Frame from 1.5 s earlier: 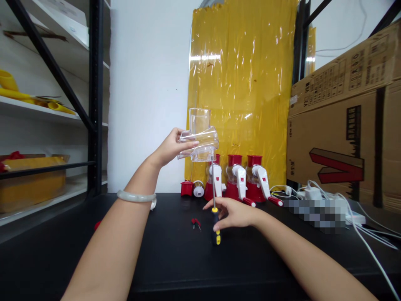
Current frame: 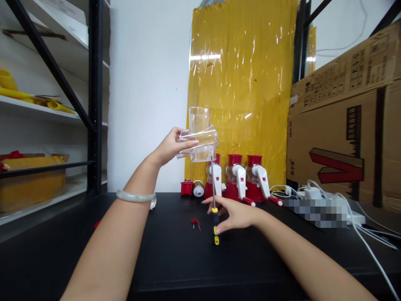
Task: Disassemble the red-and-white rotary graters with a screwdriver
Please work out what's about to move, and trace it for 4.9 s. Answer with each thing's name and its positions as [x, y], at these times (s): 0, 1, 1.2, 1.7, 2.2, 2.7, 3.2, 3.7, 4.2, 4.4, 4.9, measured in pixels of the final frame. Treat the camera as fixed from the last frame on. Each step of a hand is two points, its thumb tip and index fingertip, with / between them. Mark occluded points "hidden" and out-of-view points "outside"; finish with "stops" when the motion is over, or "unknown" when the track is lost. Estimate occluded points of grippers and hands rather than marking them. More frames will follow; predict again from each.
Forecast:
black and yellow screwdriver: [215, 212] [217, 213] [217, 213] [218, 214] [219, 213] [216, 211] [216, 211] [217, 212] [212, 209] [213, 208] [215, 204]
clear plastic grater housing: [200, 135] [200, 135] [200, 135] [200, 135] [200, 135] [200, 135] [200, 134] [200, 134] [200, 136] [200, 135] [178, 140]
small clear plastic plate: [202, 158] [202, 158] [202, 158] [202, 158] [202, 157] [202, 158] [202, 158] [201, 158] [187, 168] [196, 168] [199, 162]
left hand: [198, 143]/[189, 135] [198, 143]/[189, 136] [199, 143]/[189, 136] [198, 143]/[189, 136] [198, 143]/[189, 135] [198, 142]/[189, 135] [198, 142]/[189, 135] [198, 142]/[188, 135] [198, 142]/[189, 136] [198, 142]/[188, 136] [178, 146]/[167, 140]
right hand: [216, 235]/[204, 204] [221, 242]/[203, 212] [218, 242]/[204, 209] [219, 244]/[205, 210] [222, 244]/[203, 215] [217, 236]/[205, 213] [218, 231]/[204, 206] [217, 234]/[204, 209] [213, 233]/[210, 220] [212, 230]/[212, 218] [212, 224]/[213, 216]

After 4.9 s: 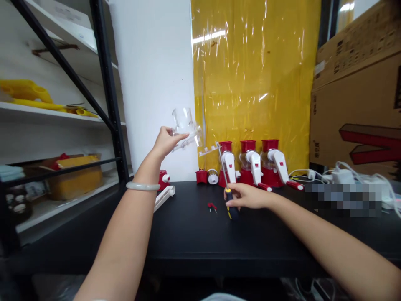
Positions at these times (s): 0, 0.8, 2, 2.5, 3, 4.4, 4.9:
clear plastic grater housing: [187, 131] [184, 173] hidden hidden [189, 179] [176, 174] [175, 173]
small clear plastic plate: [209, 150] [219, 150] stops
left hand: [187, 137]/[176, 132] [188, 169]/[179, 154] unknown

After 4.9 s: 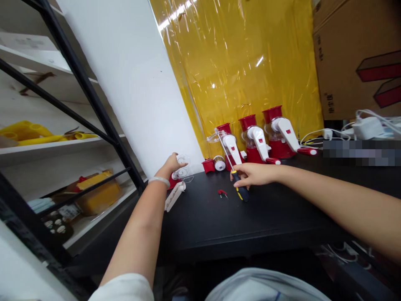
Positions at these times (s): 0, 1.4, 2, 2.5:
black and yellow screwdriver: [234, 171] [246, 185] [256, 184] [256, 183]
small clear plastic plate: [215, 136] [204, 171] [211, 182] [212, 183]
left hand: [186, 164]/[178, 154] [207, 171]/[205, 162] [212, 185]/[216, 178] [215, 188]/[218, 181]
right hand: [233, 188]/[233, 181] [257, 199]/[248, 194] [269, 192]/[259, 186] [267, 191]/[258, 185]

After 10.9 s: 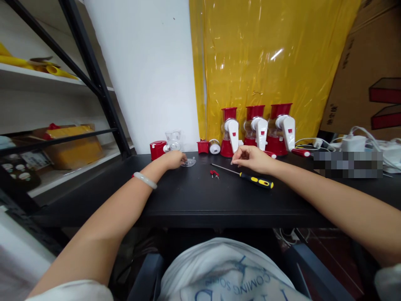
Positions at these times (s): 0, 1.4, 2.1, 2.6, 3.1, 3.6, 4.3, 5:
red-and-white rotary grater: [231, 135] [231, 135] [230, 135] [230, 135] [232, 137] [235, 139] [234, 143] [230, 139]
left hand: [182, 163]/[186, 163] [188, 159]/[185, 156] [192, 160]/[191, 156] [195, 163]/[195, 159] [196, 163]/[195, 159] [197, 163]/[196, 159] [232, 140]/[226, 117] [230, 127]/[224, 121]
right hand: [231, 163]/[237, 161] [237, 133]/[239, 128] unknown

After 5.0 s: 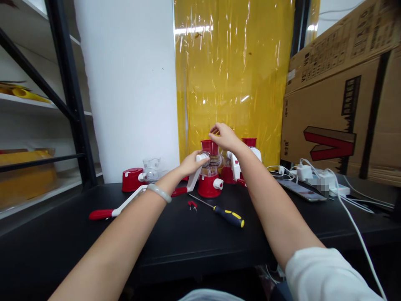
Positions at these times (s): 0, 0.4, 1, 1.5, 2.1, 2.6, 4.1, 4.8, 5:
red food pusher: [210, 147] [210, 148] [211, 140] [194, 137] [183, 166] [182, 171] hidden [182, 175] [182, 175]
left hand: [209, 158]/[204, 151] [203, 155]/[202, 152] [202, 156]/[201, 152] [198, 141]/[191, 132] [184, 160]/[175, 154] [185, 172]/[179, 173] unknown
right hand: [210, 135]/[210, 133] [210, 141]/[213, 144] [213, 135]/[215, 136] [199, 137]/[200, 137] [202, 141]/[200, 138] [204, 140]/[202, 137] [205, 137]/[205, 138] stops

